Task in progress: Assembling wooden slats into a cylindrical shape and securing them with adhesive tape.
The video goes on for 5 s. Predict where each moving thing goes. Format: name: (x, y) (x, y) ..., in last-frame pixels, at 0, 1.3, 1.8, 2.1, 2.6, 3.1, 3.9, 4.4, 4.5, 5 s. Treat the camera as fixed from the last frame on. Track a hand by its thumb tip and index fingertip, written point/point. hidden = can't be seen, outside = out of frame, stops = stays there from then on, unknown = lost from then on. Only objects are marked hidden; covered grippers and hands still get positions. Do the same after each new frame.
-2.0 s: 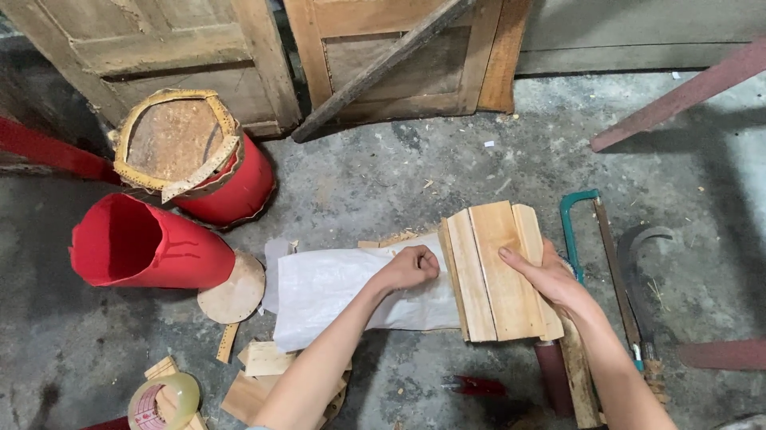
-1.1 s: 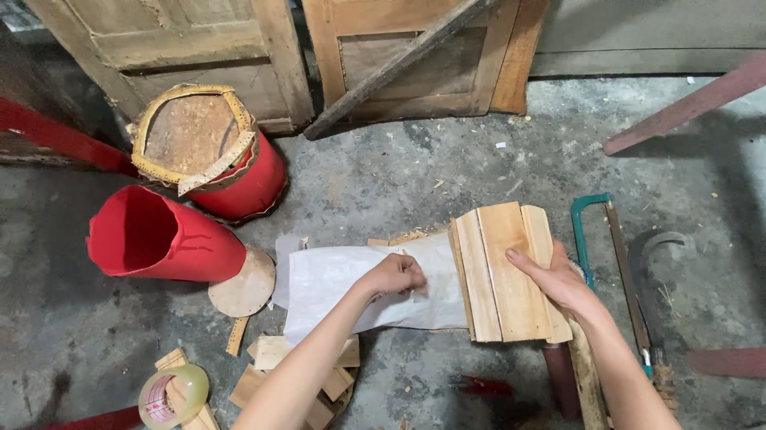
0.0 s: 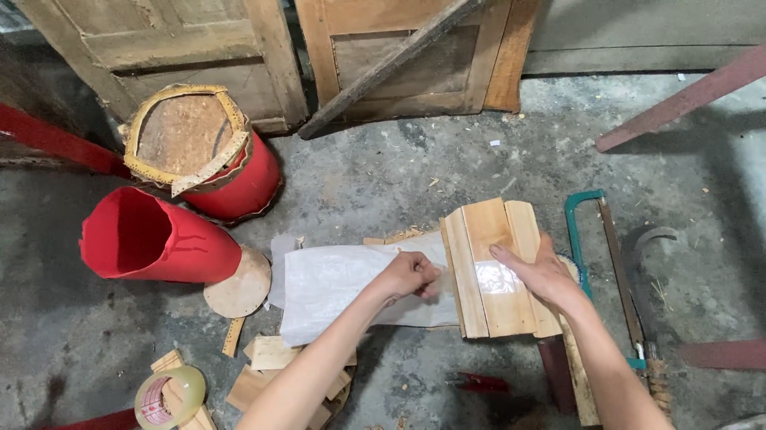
left hand: (437, 275)/(434, 277) (456, 273)/(455, 277) (459, 269)/(457, 277) (457, 263)/(463, 273) (441, 242)/(449, 250) (503, 298)/(459, 265) (497, 294)/(452, 263) (510, 302)/(457, 265) (521, 312)/(465, 265) (496, 286)/(450, 261)

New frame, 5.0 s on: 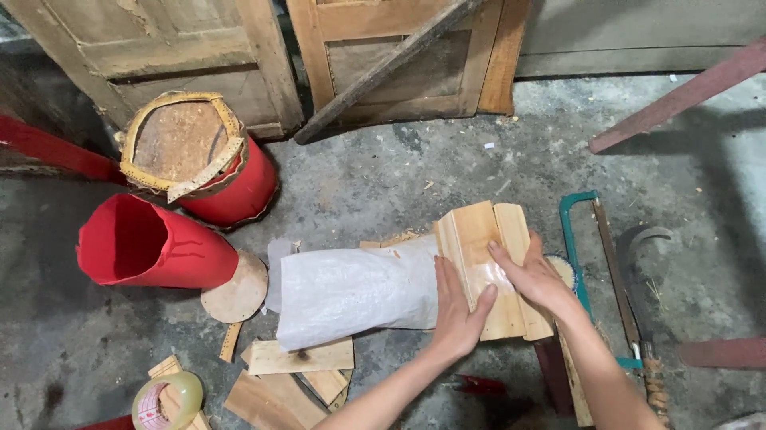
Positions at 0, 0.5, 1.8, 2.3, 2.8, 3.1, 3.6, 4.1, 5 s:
wooden slat cylinder: (492, 271) (486, 274) (426, 258) (418, 249) (429, 302) (440, 323) (467, 363) outside (434, 318)
left hand: (491, 288)/(446, 264) (482, 278)/(433, 257) (425, 322)/(367, 251) (427, 315)/(365, 243) (432, 343)/(376, 255) (444, 354)/(368, 274) (411, 389)/(387, 317) (416, 377)/(399, 320) (359, 253)/(409, 291)
right hand: (492, 247)/(538, 235) (519, 231)/(522, 249) (486, 224)/(457, 219) (472, 210)/(452, 204) (493, 243)/(466, 232) (509, 280)/(481, 263) outside/(604, 339) outside/(577, 363) (471, 325)/(451, 250)

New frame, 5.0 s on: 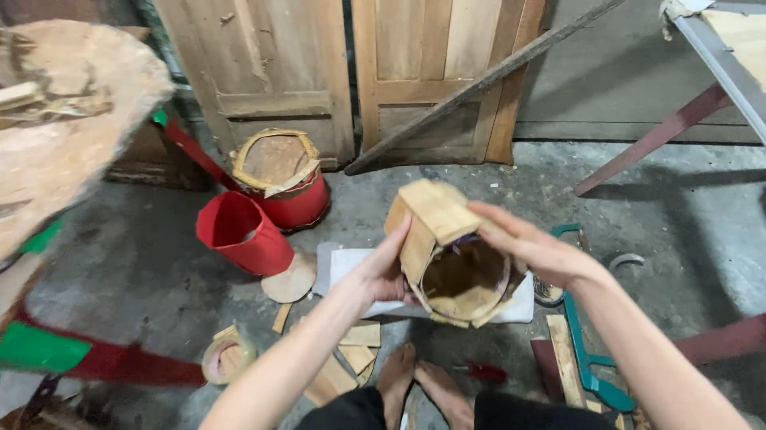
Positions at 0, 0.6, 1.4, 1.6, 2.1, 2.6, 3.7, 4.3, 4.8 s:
wooden slat cylinder: (454, 253) (456, 290) (449, 273) (455, 266) (455, 270) stops
left hand: (406, 206)/(435, 254) (405, 271)/(441, 313) (403, 237)/(398, 225) (438, 257)/(421, 226) (425, 268)/(423, 235) (427, 271)/(423, 238) stops
right hand: (478, 224)/(468, 206) (455, 236)/(453, 257) (464, 233)/(460, 242) (466, 235)/(453, 234) (436, 254)/(425, 212) (444, 255)/(427, 222) (444, 258)/(426, 221) (445, 257)/(426, 223) (454, 252)/(440, 212)

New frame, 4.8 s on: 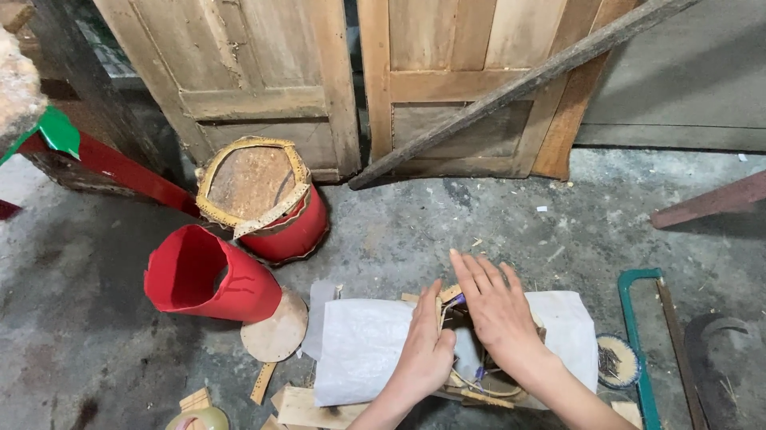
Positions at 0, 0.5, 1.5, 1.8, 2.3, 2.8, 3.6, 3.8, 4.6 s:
wooden slat cylinder: (481, 344) (479, 343) (485, 339) (483, 341) (480, 339) (482, 339) (470, 339) (448, 333) (447, 327)
left hand: (442, 341)/(439, 285) (441, 337)/(437, 280) (450, 319)/(457, 268) (461, 306)/(474, 266) (457, 305)/(468, 274) (451, 305)/(468, 274) (427, 313)/(445, 286) (405, 312)/(420, 272) (383, 303)/(385, 270)
right hand: (474, 305)/(457, 253) (468, 299)/(455, 251) (507, 336)/(516, 281) (514, 328)/(506, 285) (514, 327)/(504, 285) (534, 308)/(506, 286) (554, 307)/(507, 283) (539, 319)/(503, 290) (527, 311)/(498, 311)

